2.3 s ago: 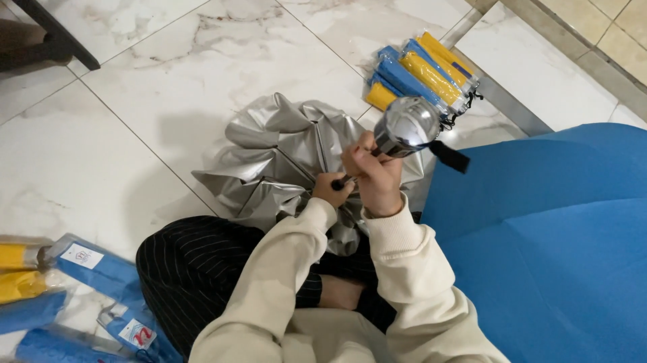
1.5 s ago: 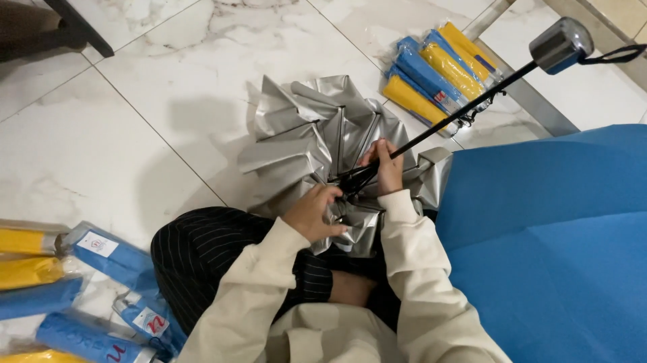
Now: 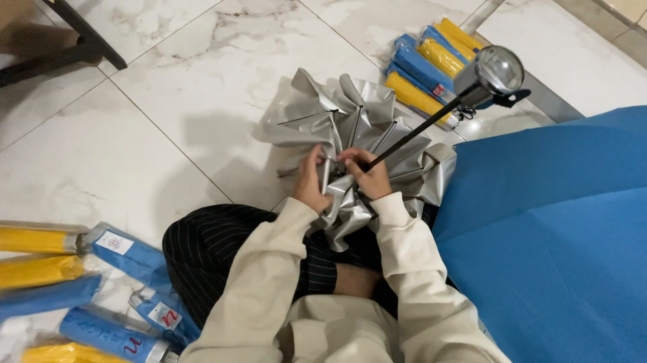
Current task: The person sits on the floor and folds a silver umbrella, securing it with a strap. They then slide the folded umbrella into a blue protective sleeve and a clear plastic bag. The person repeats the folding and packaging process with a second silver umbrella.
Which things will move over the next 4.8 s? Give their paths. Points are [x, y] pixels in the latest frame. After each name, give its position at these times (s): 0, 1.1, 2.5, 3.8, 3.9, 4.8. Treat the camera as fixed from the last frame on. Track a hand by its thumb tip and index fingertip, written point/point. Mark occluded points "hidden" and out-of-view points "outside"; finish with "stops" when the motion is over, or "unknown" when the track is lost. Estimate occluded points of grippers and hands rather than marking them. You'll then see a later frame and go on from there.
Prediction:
silver folding umbrella: [356, 156] [357, 152] [352, 151] [352, 151] [354, 152] [335, 149]
left hand: [329, 194]/[316, 145] [337, 208]/[351, 170] [335, 213]/[333, 208] [284, 201]/[277, 204] [300, 202]/[287, 212] [348, 184]/[344, 171]
right hand: [344, 160]/[340, 151] [357, 138]/[358, 147] [350, 145]/[353, 150] [355, 143]/[357, 146] [355, 143]/[357, 146] [339, 148]/[338, 145]

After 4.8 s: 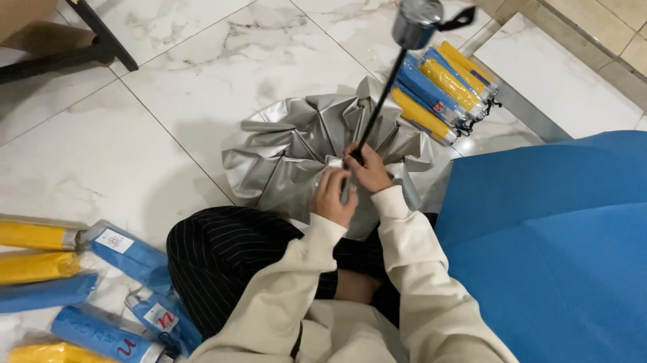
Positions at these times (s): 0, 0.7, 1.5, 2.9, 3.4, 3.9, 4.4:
left hand: [353, 190]/[351, 178] [312, 182]/[304, 183] [349, 219]/[344, 173] [304, 207]/[300, 207] [311, 207]/[312, 195] [306, 203]/[305, 186] [318, 210]/[321, 192]
right hand: [344, 156]/[344, 153] [356, 160]/[357, 159] [353, 160]/[352, 159] [345, 156]/[346, 158] [350, 154]/[350, 156] stops

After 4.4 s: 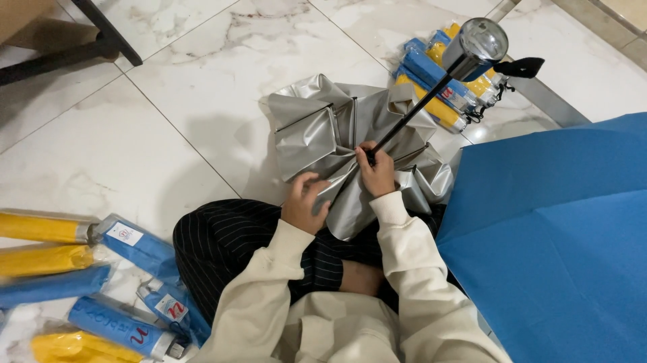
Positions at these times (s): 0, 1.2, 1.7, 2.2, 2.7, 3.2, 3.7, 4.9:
silver folding umbrella: [357, 151] [357, 153] [357, 151] [350, 147] [353, 150] [354, 151] [360, 149] [338, 147]
left hand: [325, 202]/[326, 183] [310, 189]/[309, 193] [316, 193]/[316, 184] [378, 214]/[372, 192] [331, 165]/[340, 151] [327, 180]/[310, 183] [350, 197]/[341, 146] [337, 178]/[339, 152]
right hand: [359, 146]/[358, 148] [358, 147]/[358, 150] [360, 146]/[360, 148] [350, 147]/[352, 147] [360, 152]/[368, 149] [367, 151]/[374, 151] [365, 146]/[364, 145] [362, 148]/[365, 142]

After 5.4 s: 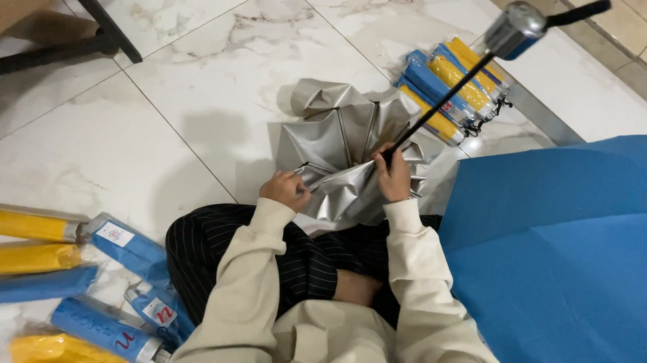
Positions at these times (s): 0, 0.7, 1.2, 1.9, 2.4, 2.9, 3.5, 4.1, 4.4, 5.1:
silver folding umbrella: [356, 159] [360, 156] [358, 159] [368, 152] [370, 152] [373, 150] [344, 157] [345, 163] [344, 167] [358, 159]
left hand: [307, 192]/[298, 191] [320, 189]/[316, 189] [328, 182]/[312, 153] [326, 184]/[330, 171] [328, 204]/[326, 203] [313, 191]/[302, 182] [363, 189]/[363, 174] [344, 199]/[338, 202] [318, 178]/[307, 166] [349, 202]/[354, 178]
right hand: [378, 153]/[381, 150] [377, 153]/[380, 149] [373, 156]/[376, 152] [378, 142]/[379, 142] [381, 144]/[381, 144] [384, 146]/[384, 146] [365, 160]/[363, 154] [373, 146]/[377, 144] [371, 158]/[375, 154] [373, 149]/[377, 152]

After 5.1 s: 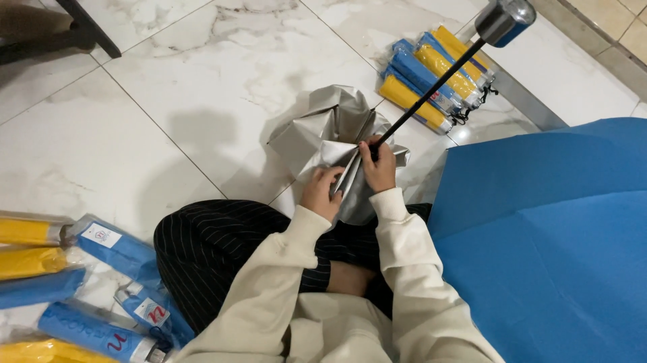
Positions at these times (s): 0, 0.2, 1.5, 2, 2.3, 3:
silver folding umbrella: [347, 151] [350, 147] [349, 150] [340, 157] [338, 159] [333, 173]
left hand: [339, 195]/[344, 170] [357, 203]/[347, 182] [288, 155]/[285, 147] [312, 171]/[309, 162] [305, 157]/[289, 168] [338, 213]/[342, 163]
right hand: [361, 141]/[366, 144] [360, 141]/[365, 144] [366, 143]/[373, 145] [360, 153]/[366, 152] [359, 151]/[365, 152] [345, 155]/[349, 157]

